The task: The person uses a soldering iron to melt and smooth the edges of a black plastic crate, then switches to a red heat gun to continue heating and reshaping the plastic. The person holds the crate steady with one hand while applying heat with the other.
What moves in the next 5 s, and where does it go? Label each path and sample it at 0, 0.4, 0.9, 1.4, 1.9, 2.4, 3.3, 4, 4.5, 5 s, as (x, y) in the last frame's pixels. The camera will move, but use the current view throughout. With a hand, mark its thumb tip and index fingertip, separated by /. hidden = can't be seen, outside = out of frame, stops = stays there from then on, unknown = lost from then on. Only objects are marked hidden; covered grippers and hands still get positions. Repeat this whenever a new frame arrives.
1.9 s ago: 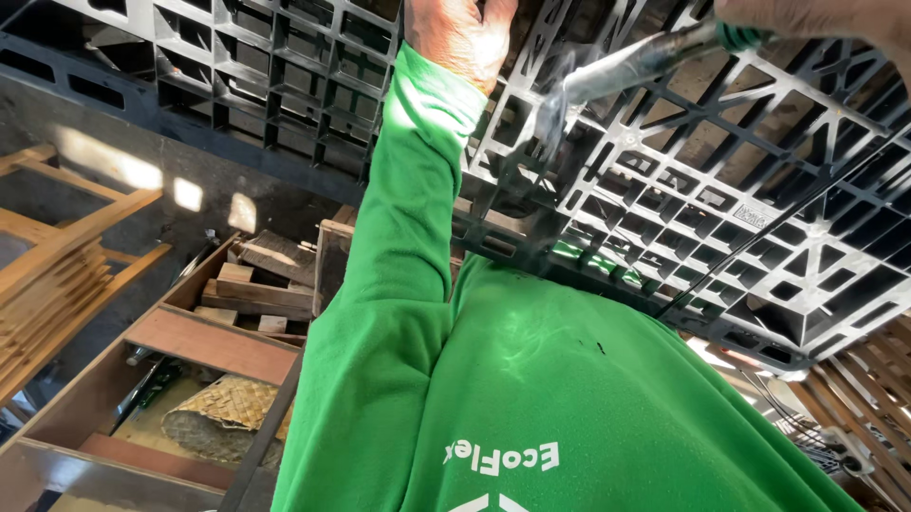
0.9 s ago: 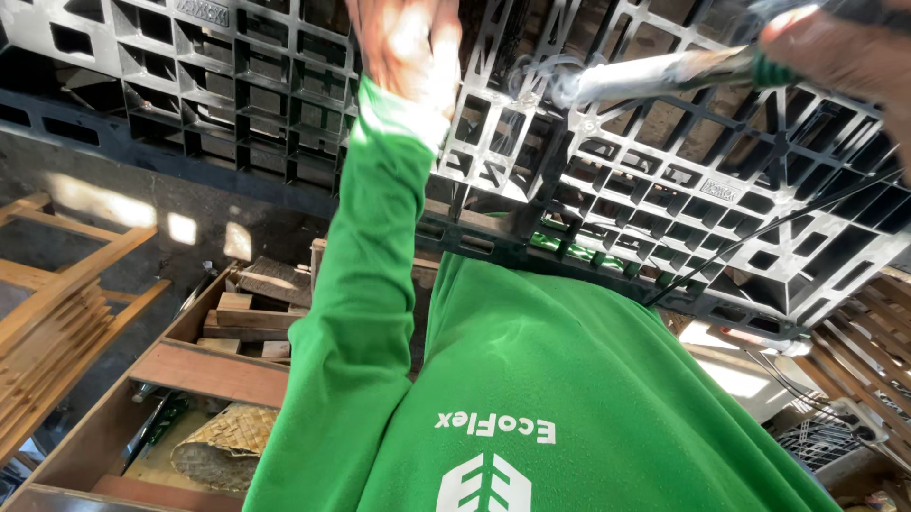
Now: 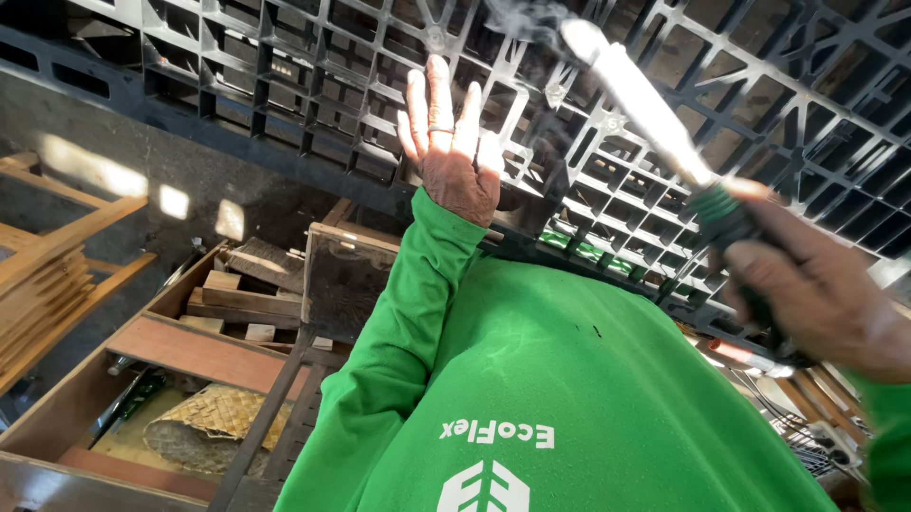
green-handled soldering iron: (695, 178) (607, 222) (633, 225) (631, 211) (625, 215) (646, 221) (619, 290) (632, 254) (630, 232) (620, 235)
black plastic lattice crate: (534, 107) (534, 107) (534, 107) (534, 107) (534, 107) (534, 107) (534, 107) (579, 118) (560, 82) (571, 89)
left hand: (490, 138)/(474, 86) (484, 134)/(473, 89) (474, 157)/(476, 96) (521, 186)/(466, 109) (515, 169)/(472, 110) (506, 169)/(504, 142) (440, 188)/(438, 162) (373, 46)/(394, 34) (378, 37)/(395, 30) (366, 34)/(391, 29)
right hand: (744, 253)/(727, 206) (646, 282)/(633, 239) (665, 283)/(655, 241) (670, 263)/(653, 229) (658, 262)/(641, 227) (631, 294)/(624, 243) (583, 332)/(588, 292) (596, 289)/(602, 258) (594, 269)/(601, 245) (590, 268)/(594, 249)

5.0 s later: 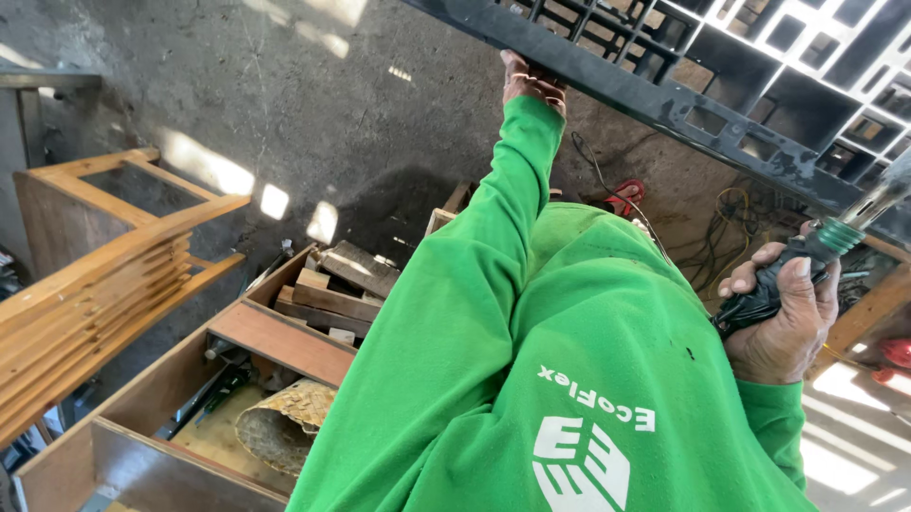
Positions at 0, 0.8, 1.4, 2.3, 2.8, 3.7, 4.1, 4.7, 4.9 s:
green-handled soldering iron: (851, 222) outside outside outside outside outside outside outside outside
black plastic lattice crate: (754, 64) outside outside outside outside (537, 70) (609, 131) (614, 125) (633, 113)
left hand: (508, 51)/(530, 45) (729, 149)/(723, 152) (734, 122)/(728, 116) (818, 202)/(846, 172) (659, 225)/(701, 204) (463, 250)/(409, 210) (385, 220)/(397, 209) (364, 183)/(384, 180) (366, 134)/(386, 135)
right hand: (804, 266)/(804, 245) (910, 332)/outside outside outside outside (894, 126)/outside (908, 81)/(904, 46) (864, 101)/(877, 80) (877, 122)/(902, 99)

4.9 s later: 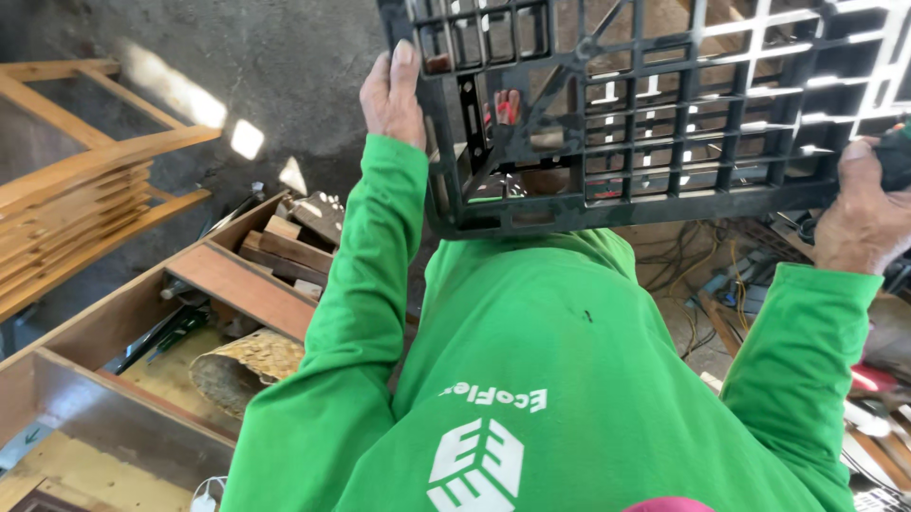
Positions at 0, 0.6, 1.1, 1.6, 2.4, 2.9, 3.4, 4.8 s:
green-handled soldering iron: (894, 149) (904, 136) (868, 109) (894, 104) (825, 229) (846, 246) (839, 242) outside
black plastic lattice crate: (655, 100) (697, 67) (660, 52) (667, 70) (639, 66) (500, 18) outside outside
left hand: (402, 49)/(419, 60) outside/(467, 9) (428, 67)/(449, 67) (419, 76)/(433, 71) (590, 105)/(589, 99) (585, 74)/(590, 78) (568, 72)/(575, 70) (579, 38)/(595, 51)
right hand: (859, 145)/(882, 129) (851, 136)/(879, 131) (853, 113)/(840, 110) (841, 102)/(873, 90) (755, 251)/(774, 239) (775, 262)/(794, 252) (775, 259)/(785, 248) outside

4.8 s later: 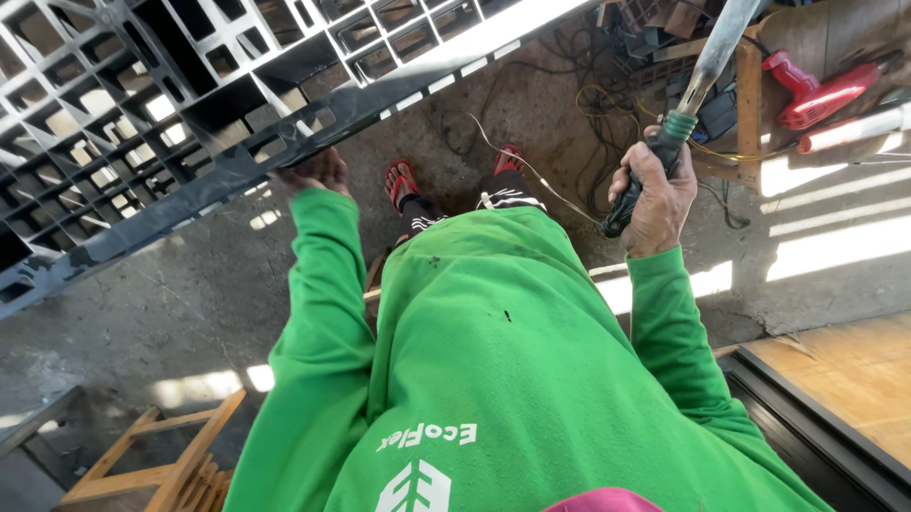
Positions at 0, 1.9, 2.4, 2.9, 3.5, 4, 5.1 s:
green-handled soldering iron: (689, 104) (571, 195) (546, 212) (555, 217) (562, 197) (570, 199) (572, 195)
black plastic lattice crate: (228, 92) hidden hidden (233, 20) outside outside (249, 53)
right hand: (639, 149)/(649, 132) (545, 249)/(578, 215) (550, 256)/(569, 228) (551, 259)/(572, 235) (556, 237)/(584, 211) (563, 240)/(587, 215) (586, 231)/(601, 186)

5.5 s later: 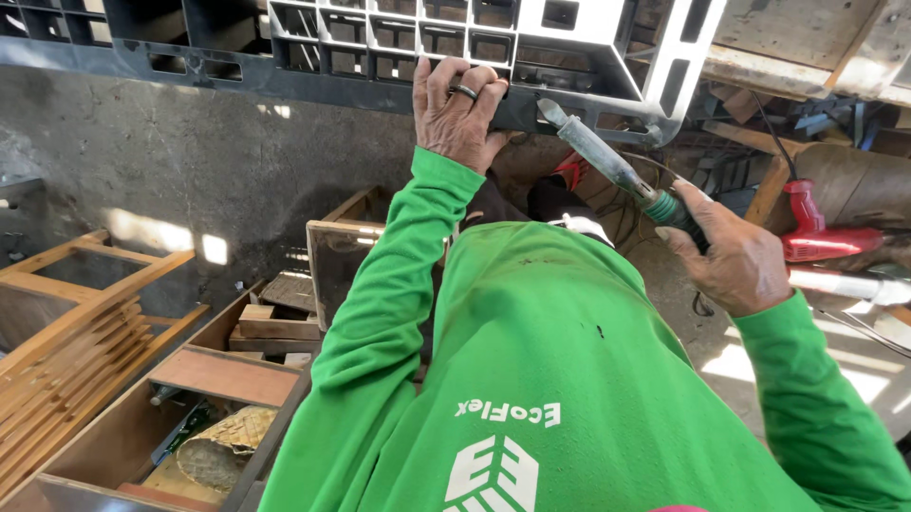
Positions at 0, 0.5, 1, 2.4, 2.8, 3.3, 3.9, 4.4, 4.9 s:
green-handled soldering iron: (645, 193) (658, 207) (646, 230) (624, 217) (624, 215) stops
black plastic lattice crate: (342, 50) (367, 50) (386, 50) stops
left hand: (508, 136)/(503, 84) (525, 135)/(525, 83) (531, 27)/(513, 39) (536, 37)/(515, 45) stops
right hand: (659, 237)/(680, 183) (667, 249)/(694, 201) (662, 282)/(646, 283) (651, 265)/(639, 224) (647, 262)/(642, 222) (648, 261)/(646, 219) (649, 261)/(643, 221) (651, 262)/(646, 222) (646, 256)/(642, 217)

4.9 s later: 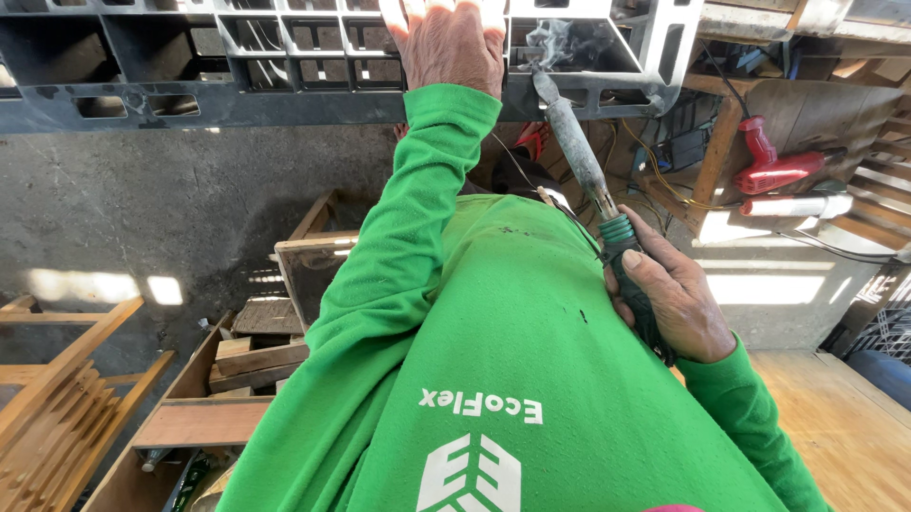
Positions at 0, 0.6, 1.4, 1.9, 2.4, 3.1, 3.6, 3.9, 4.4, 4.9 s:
green-handled soldering iron: (606, 206) (609, 209) (612, 208) (619, 209) (612, 216) (613, 215) (593, 212) (604, 208) (639, 189) (641, 189)
left hand: (493, 25)/(472, 35) (493, 25)/(473, 29) (493, 23)/(475, 1) (493, 22)/(475, 4) (496, 20)/outside (493, 20)/(476, 3) (495, 20)/(475, 15) (490, 21)/(472, 27) (489, 26)/(477, 6) (487, 11)/(477, 21)
right hand: (632, 257)/(621, 211) (635, 261)/(623, 214) (636, 260)/(629, 209) (639, 264)/(638, 212) (633, 272)/(635, 217) (637, 268)/(626, 218) (617, 264)/(604, 216) (616, 264)/(622, 211) (649, 260)/(648, 200) (667, 261)/(653, 205)

